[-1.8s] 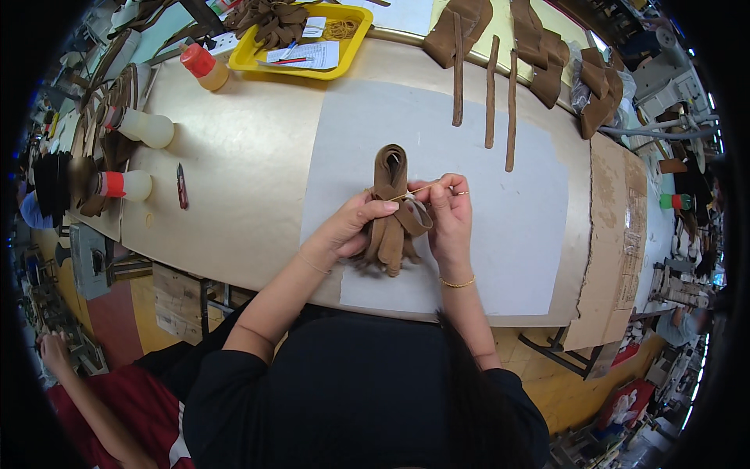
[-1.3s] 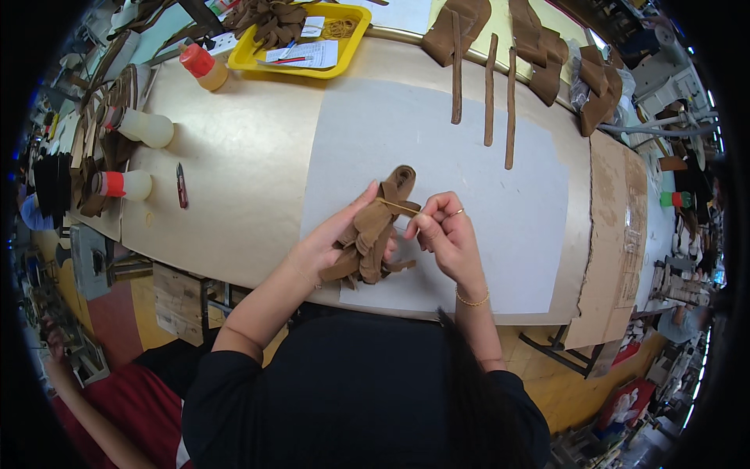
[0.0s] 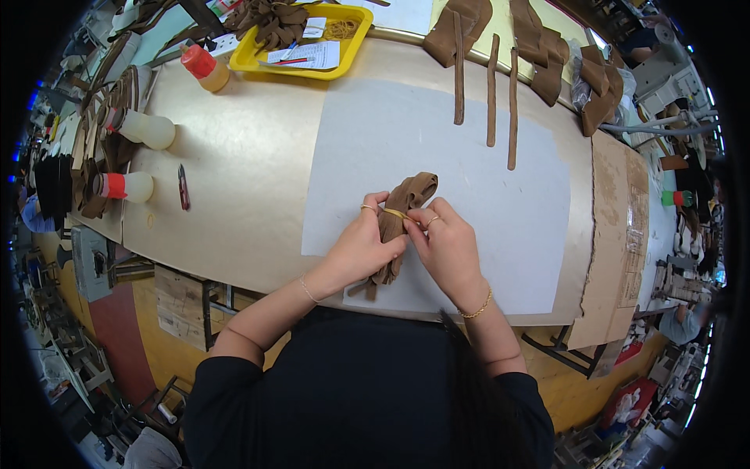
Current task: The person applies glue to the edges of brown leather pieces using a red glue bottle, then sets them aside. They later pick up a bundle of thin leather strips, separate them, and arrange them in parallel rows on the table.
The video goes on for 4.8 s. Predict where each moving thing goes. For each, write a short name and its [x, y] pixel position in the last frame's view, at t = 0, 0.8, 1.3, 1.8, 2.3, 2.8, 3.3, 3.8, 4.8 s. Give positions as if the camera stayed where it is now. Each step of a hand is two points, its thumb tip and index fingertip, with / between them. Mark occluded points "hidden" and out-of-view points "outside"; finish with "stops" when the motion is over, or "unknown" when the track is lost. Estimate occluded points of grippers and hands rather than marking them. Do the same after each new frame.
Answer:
bundle of brown leather strips: [394, 223] [389, 229] [382, 223] [377, 240] [358, 243] [376, 228] [388, 229] [398, 227] [389, 212]
yellow rubber band: [397, 215] [400, 222] [397, 223] [473, 200] [533, 182] [439, 151] hidden hidden hidden
left hand: [406, 237]/[387, 198] [396, 252]/[394, 217] [387, 235]/[390, 198] [376, 256]/[396, 222] [360, 244]/[380, 236] [379, 235]/[405, 220] [392, 235]/[421, 216] [404, 230]/[427, 213] [394, 196]/[411, 197]
right hand: [410, 224]/[414, 215] [418, 225]/[416, 230] [401, 240]/[407, 237] [498, 185]/[495, 189] [547, 192]/[541, 194] [434, 153]/[442, 159] [346, 12]/[352, 5] [347, 14]/[351, 9] [430, 188]/[432, 177]

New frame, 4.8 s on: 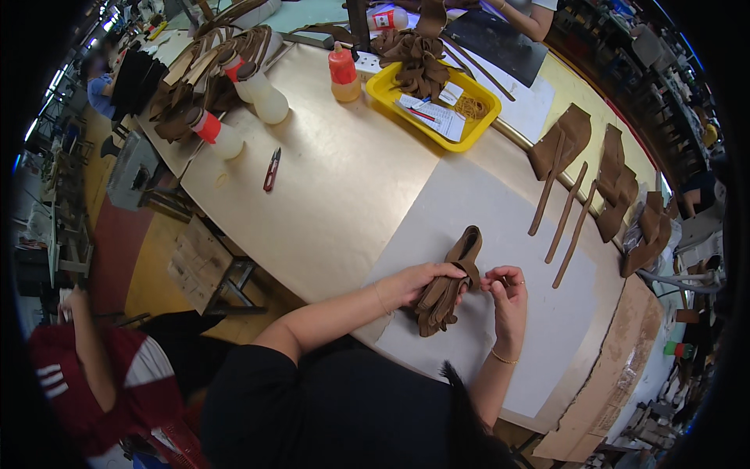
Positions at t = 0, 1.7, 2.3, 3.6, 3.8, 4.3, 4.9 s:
bundle of brown leather strips: [448, 284] [464, 299] [475, 294] [468, 309] [463, 309] [465, 289] [490, 262]
left hand: [459, 273]/[470, 279] [465, 321]/[480, 281] [461, 315]/[484, 279] [451, 324]/[479, 308] [447, 319]/[475, 304] [456, 292]/[480, 274] [482, 286]/[493, 235]
right hand: [493, 280]/[496, 271] [501, 290]/[503, 277] [499, 298]/[515, 281] [549, 294]/[529, 262] [543, 285]/[529, 262] [512, 305]/[503, 294] [498, 285]/[511, 277]

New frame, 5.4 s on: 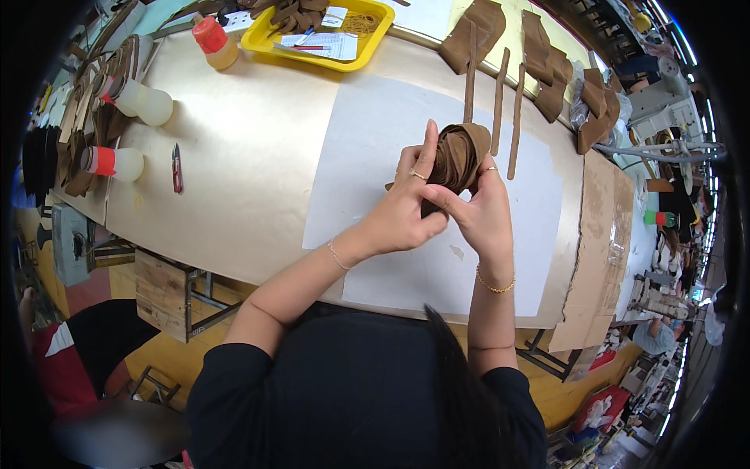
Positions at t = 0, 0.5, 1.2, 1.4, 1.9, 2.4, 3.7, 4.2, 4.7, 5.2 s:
bundle of brown leather strips: [455, 158] [447, 163] [450, 170] [456, 180] [467, 204] [420, 251] [418, 188] [402, 186] [406, 195] [406, 195]
left hand: [443, 217]/[427, 121] [423, 207]/[432, 136] [444, 197]/[450, 121] [454, 205]/[463, 122] [445, 221]/[472, 153] [369, 259]/[385, 236] [384, 181]/[386, 175] [347, 172]/[349, 165] [313, 133]/[311, 126] [340, 142]/[343, 136]
right hand: [420, 187]/[454, 165] [431, 174]/[441, 149] [451, 194]/[466, 173] [463, 204]/[475, 174] [482, 230]/[484, 191] [456, 268]/[439, 246] [423, 219]/[436, 174] [420, 209]/[423, 178] [422, 210]/[433, 185] [379, 168]/[382, 163]

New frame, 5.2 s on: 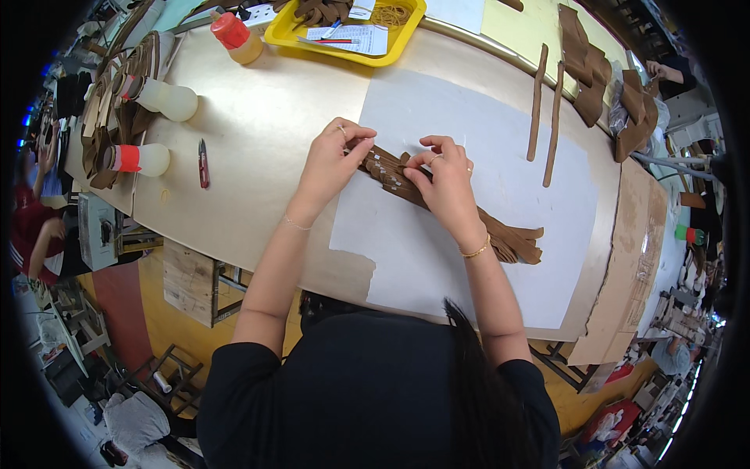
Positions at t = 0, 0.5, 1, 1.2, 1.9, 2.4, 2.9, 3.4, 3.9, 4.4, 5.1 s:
thin brown leather strip: hidden hidden hidden [436, 170] [449, 142] [371, 80] stops
thin brown leather strip: hidden hidden hidden hidden hidden hidden hidden hidden [422, 206] [421, 211] [441, 218]
left hand: [369, 142]/[373, 134] [383, 148]/[386, 140] [406, 159]/[404, 153] [404, 151]/[401, 148] [352, 93]/[347, 94] [281, 78]/[275, 83] [335, 145]/[331, 143] [386, 199]/[378, 189] [383, 199]/[377, 198] [383, 204]/[389, 195] [382, 200]/[386, 176]
right hand: [411, 170]/[413, 164] [411, 161]/[415, 154] [417, 156]/[417, 144] [421, 173]/[424, 162] [523, 191]/[521, 193] [455, 86]/[459, 92] [479, 177]/[493, 182] [479, 177]/[489, 181] [433, 198]/[446, 197] [403, 209]/[406, 192] [435, 225]/[444, 225]

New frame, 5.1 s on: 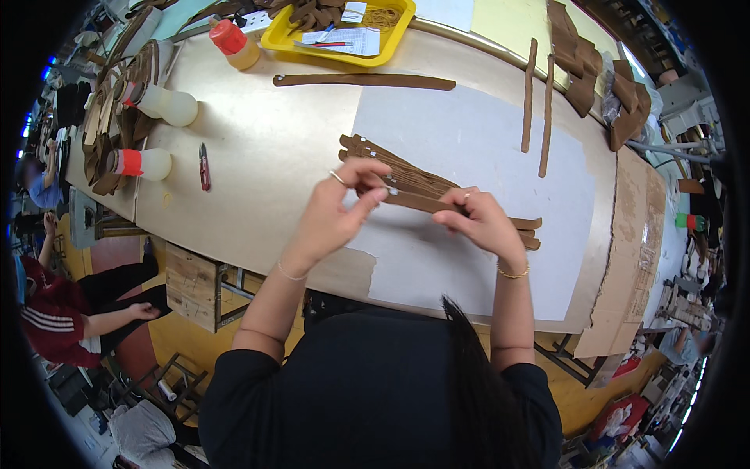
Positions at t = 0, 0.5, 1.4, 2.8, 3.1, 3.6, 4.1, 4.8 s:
thin brown leather strip: [438, 208] [403, 142] [356, 95] stops
thin brown leather strip: hidden hidden hidden [391, 145] [354, 114] stops
thin brown leather strip: hidden hidden hidden hidden hidden hidden [403, 192] [355, 135]
left hand: [380, 193]/[382, 169] [297, 125]/[291, 108] [366, 177]/[363, 168] [299, 125]/[298, 118] [271, 111]/[268, 105] [379, 182]/[372, 171] [379, 192]/[372, 187] [266, 129]/[267, 124]
right hand: [433, 217]/[442, 217] [498, 167]/[496, 171] [419, 170]/[425, 164] [480, 173]/[475, 177] [437, 118]/[438, 115] [415, 164]/[420, 156] [395, 196]/[398, 182] [450, 148]/[447, 150]

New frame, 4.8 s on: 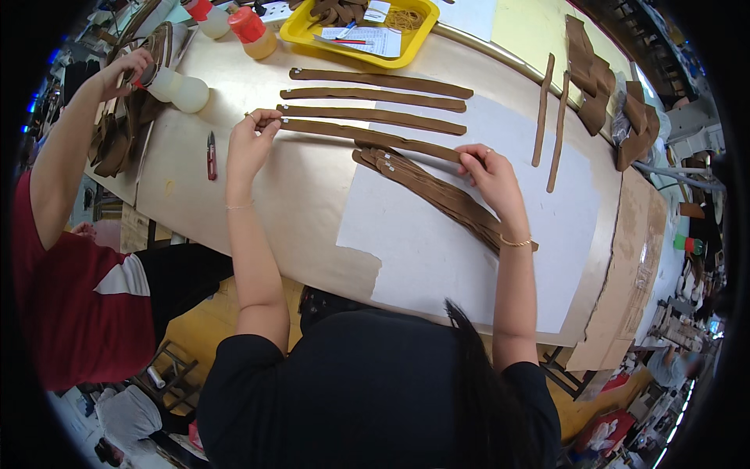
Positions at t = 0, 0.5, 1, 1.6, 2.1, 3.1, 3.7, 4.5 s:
thin brown leather strip: hidden hidden hidden hidden [407, 212] [351, 150] stops
thin brown leather strip: hidden hidden hidden hidden hidden hidden [383, 197] [345, 163]
left hand: [278, 123]/[279, 118] [335, 142]/[336, 126] [359, 190]/[357, 180] [371, 207]/[363, 202] [359, 194]/[346, 174] [368, 210]/[366, 195] [314, 172]/[315, 168] [311, 163]/[306, 151]
right hand: [462, 156]/[459, 158] [422, 166]/[432, 154] [399, 200]/[401, 180] [392, 211]/[393, 192] [417, 231]/[427, 220] [400, 207]/[404, 193] [441, 215]/[444, 211] [403, 192]/[410, 178]

